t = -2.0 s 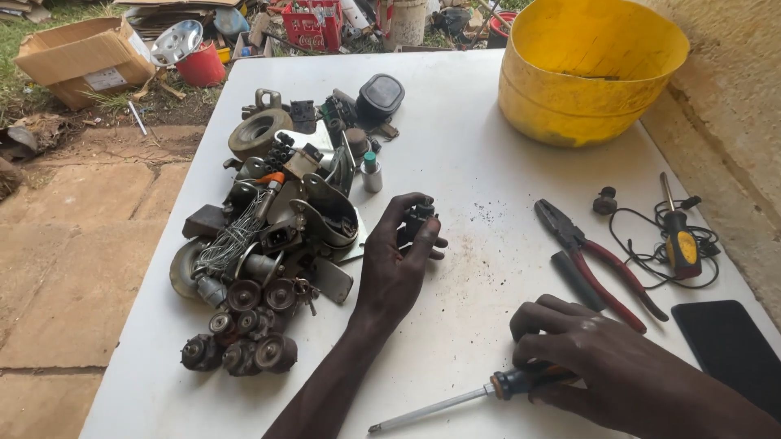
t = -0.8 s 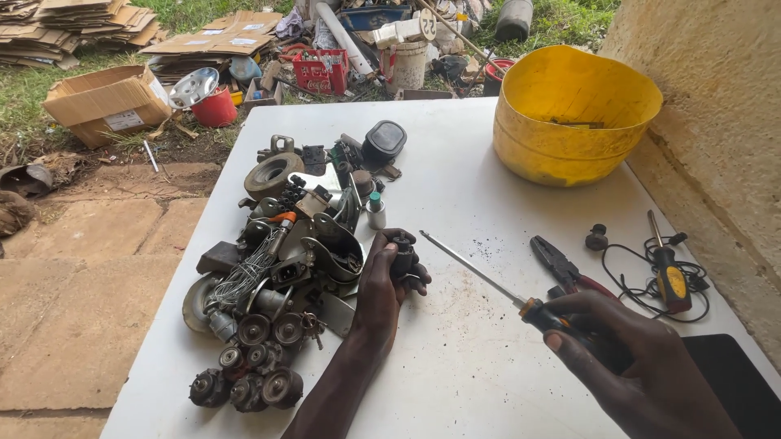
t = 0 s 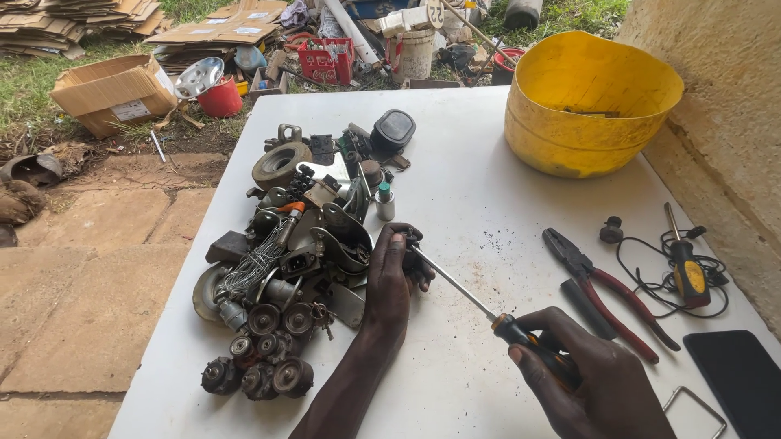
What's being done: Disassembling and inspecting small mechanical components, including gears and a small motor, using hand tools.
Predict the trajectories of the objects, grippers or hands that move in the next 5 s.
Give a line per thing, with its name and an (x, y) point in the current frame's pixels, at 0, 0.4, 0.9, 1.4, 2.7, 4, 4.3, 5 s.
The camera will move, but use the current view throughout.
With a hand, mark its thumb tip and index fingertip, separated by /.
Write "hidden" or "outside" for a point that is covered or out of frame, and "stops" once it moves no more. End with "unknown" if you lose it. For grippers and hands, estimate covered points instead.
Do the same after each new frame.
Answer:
long screwdriver with black and orange handle: (500, 323) (478, 327) (496, 329) (508, 315) (491, 317) (470, 324) (467, 328) (506, 333)
right hand: (514, 353)/(514, 343) (487, 357)/(491, 349) (514, 363)/(509, 360) (525, 348)/(530, 344) (506, 350)/(508, 336) (481, 354)/(489, 355) (478, 359)/(476, 350) (523, 365)/(522, 346)

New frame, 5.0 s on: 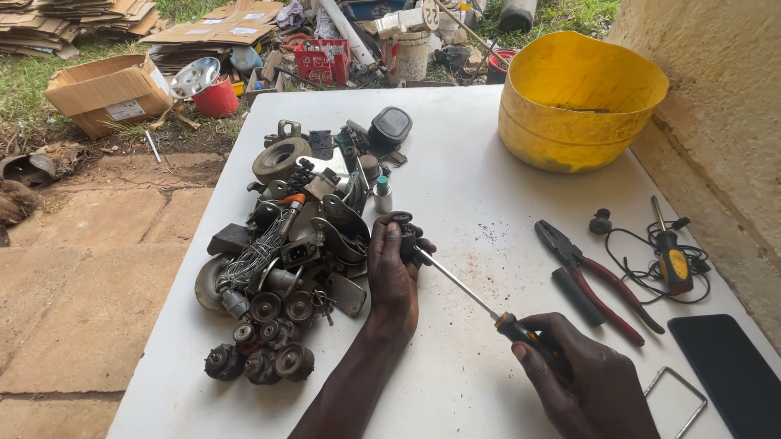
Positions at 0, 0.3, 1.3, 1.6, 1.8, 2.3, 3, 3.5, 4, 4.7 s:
long screwdriver with black and orange handle: (503, 321) (550, 314) (548, 284) stops
small dark round motor: (405, 237) (407, 238) (445, 262) (478, 263) (484, 272) (481, 277) (478, 277) (475, 281) (444, 278) (435, 260)
small round gear on a shaft: hidden hidden hidden hidden hidden hidden hidden hidden (507, 274) (501, 248)
left hand: (393, 226)/(408, 222) (397, 226)/(411, 224) (440, 250)/(458, 234) (466, 265)/(481, 245) (469, 272)/(484, 274) (468, 282)/(474, 290) (457, 280)/(453, 282) (461, 282)/(448, 295) (440, 276)/(454, 295) (429, 255)/(446, 252)
right hand: (519, 350)/(519, 333) (563, 345)/(566, 325) (474, 264)/(464, 238) (467, 280)/(467, 270) (476, 286)/(483, 282) (474, 297)/(476, 286) (477, 289)/(473, 281) (471, 296)/(476, 294) (499, 271)/(493, 270) (505, 253)/(485, 240)

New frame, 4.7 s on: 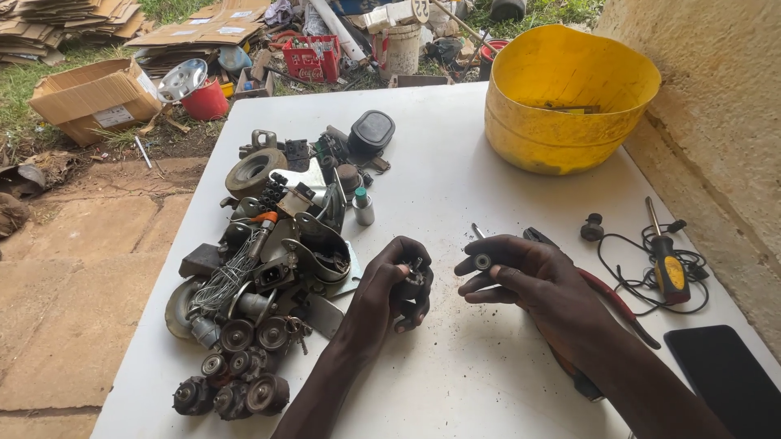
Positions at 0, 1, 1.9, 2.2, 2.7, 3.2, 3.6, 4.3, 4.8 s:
small dark round motor: (412, 277) (420, 284) (426, 294) (423, 291) (432, 278) (450, 282) (451, 280) (449, 289) (451, 293)
small round gear on a shaft: (482, 262) (458, 279) (459, 285) (457, 281) (468, 268) (470, 256) (464, 261) (466, 275) (465, 278)
left hand: (405, 273)/(424, 267) (455, 280)/(449, 289) (457, 284)/(456, 303) (457, 281)/(458, 297) (433, 289)/(445, 271) (462, 284)/(465, 276) (462, 284)/(463, 275) (467, 295)/(470, 257) (469, 303)/(469, 272)
right hand: (485, 268)/(465, 254) (462, 280)/(452, 291) (454, 288)/(460, 304) (452, 291)/(443, 282) (471, 269)/(463, 276) (471, 259)/(471, 261) (468, 267)/(460, 258) (467, 278)/(458, 268) (468, 281)/(460, 282)

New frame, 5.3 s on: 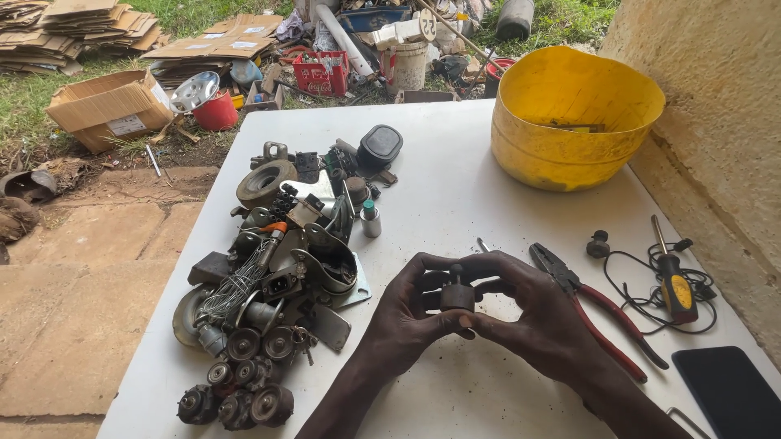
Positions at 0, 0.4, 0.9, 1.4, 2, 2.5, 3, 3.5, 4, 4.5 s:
left hand: (471, 314)/(459, 271) (464, 313)/(461, 273) (467, 307)/(469, 260) (463, 305)/(461, 276) (449, 300)/(451, 249) (464, 305)/(468, 276) (466, 306)/(470, 279) (469, 311)/(471, 285) (461, 292)/(474, 278) (465, 299)/(452, 244)
right hand: (453, 319)/(448, 268) (461, 321)/(456, 270) (467, 314)/(467, 265) (471, 306)/(466, 268) (471, 296)/(458, 265) (471, 297)/(461, 277) (466, 302)/(461, 284) (471, 303)/(472, 292) (468, 304)/(465, 294) (456, 328)/(441, 277)

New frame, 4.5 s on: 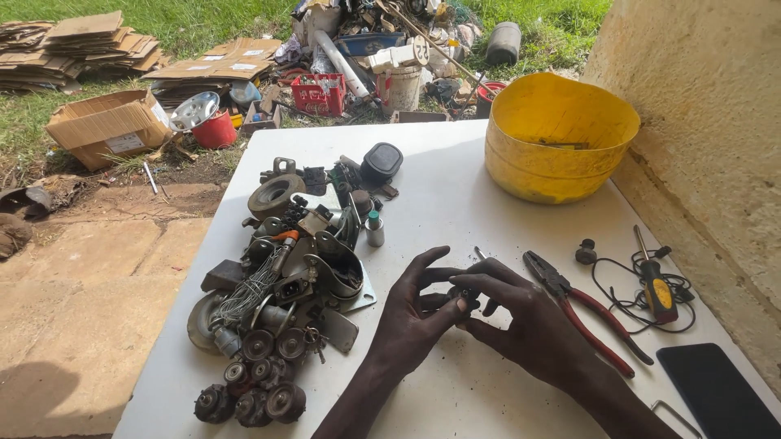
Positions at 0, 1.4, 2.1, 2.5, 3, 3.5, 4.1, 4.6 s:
small rusty round motor: (284, 401) (284, 401) (281, 404) (291, 397) (498, 283) (475, 289) (457, 287) (464, 295)
left hand: (465, 299)/(451, 250) (463, 307)/(460, 285) (480, 328)/(469, 311) (483, 331)/(479, 309) (469, 311)/(465, 270) (479, 300)/(473, 290) (460, 288)/(445, 284) (467, 291)/(456, 281)
right hand: (457, 328)/(443, 280) (484, 195)/(471, 179) (271, 426)/(289, 382) (281, 412)/(297, 403) (495, 263)/(472, 255) (491, 265)/(464, 265) (463, 307)/(467, 290) (472, 313)/(473, 299)

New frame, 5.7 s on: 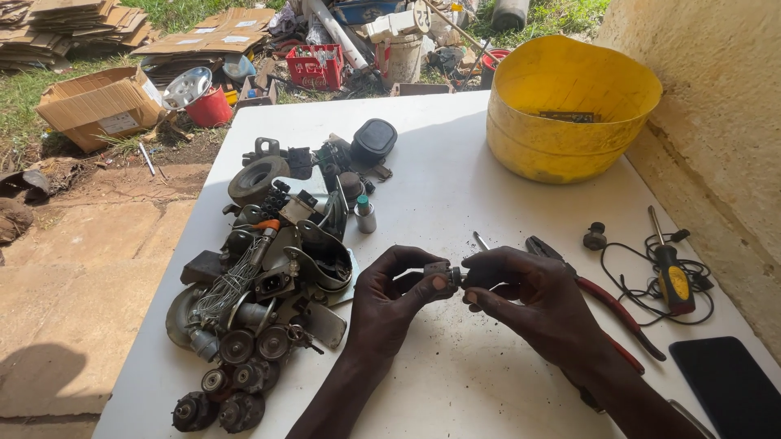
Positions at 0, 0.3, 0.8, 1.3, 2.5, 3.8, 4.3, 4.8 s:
left hand: (447, 279)/(437, 263) (459, 289)/(448, 273) (459, 289)/(448, 270) (455, 286)/(448, 269) (463, 295)/(455, 257) (459, 297)/(442, 234) (464, 304)/(452, 238) (458, 300)/(450, 242)
right hand: (463, 297)/(458, 274) (462, 299)/(455, 283) (467, 301)/(463, 285) (463, 302)/(458, 281) (465, 295)/(458, 281) (474, 285)/(452, 246) (463, 296)/(450, 272) (478, 282)/(469, 279)

